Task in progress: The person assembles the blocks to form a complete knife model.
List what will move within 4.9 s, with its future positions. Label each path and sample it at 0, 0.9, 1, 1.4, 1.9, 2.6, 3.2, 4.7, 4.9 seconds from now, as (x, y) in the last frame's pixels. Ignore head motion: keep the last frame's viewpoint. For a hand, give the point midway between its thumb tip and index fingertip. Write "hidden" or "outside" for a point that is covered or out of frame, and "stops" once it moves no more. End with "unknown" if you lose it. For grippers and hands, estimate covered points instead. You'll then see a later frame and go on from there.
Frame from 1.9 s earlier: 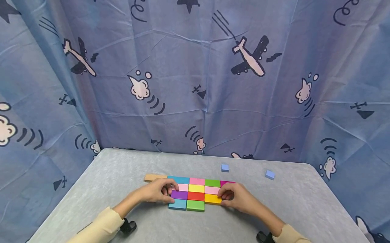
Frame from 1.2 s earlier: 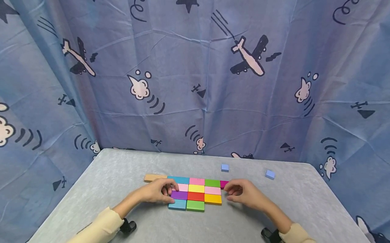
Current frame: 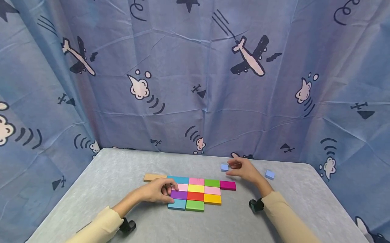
small light blue square block: (224, 167) (229, 170) (230, 172) (230, 176) (231, 187) (227, 195) stops
right hand: (233, 167) (237, 170) (238, 171) (238, 176) (238, 187) (235, 196) stops

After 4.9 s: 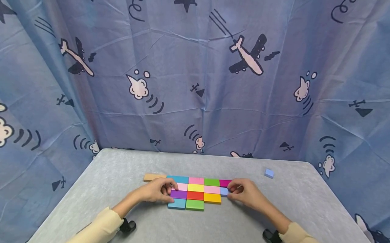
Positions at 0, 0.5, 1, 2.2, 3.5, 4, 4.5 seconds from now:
small light blue square block: (269, 173) (269, 173) (269, 173) (269, 173) (256, 184) (235, 193) (218, 202)
right hand: (234, 192) (259, 182) (277, 175) (273, 173) (260, 184) (241, 194) (224, 203)

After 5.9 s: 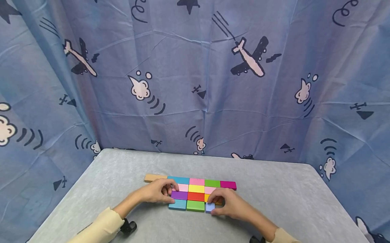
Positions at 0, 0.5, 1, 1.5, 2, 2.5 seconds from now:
right hand: (216, 208) (216, 207) (217, 205) (236, 186) stops

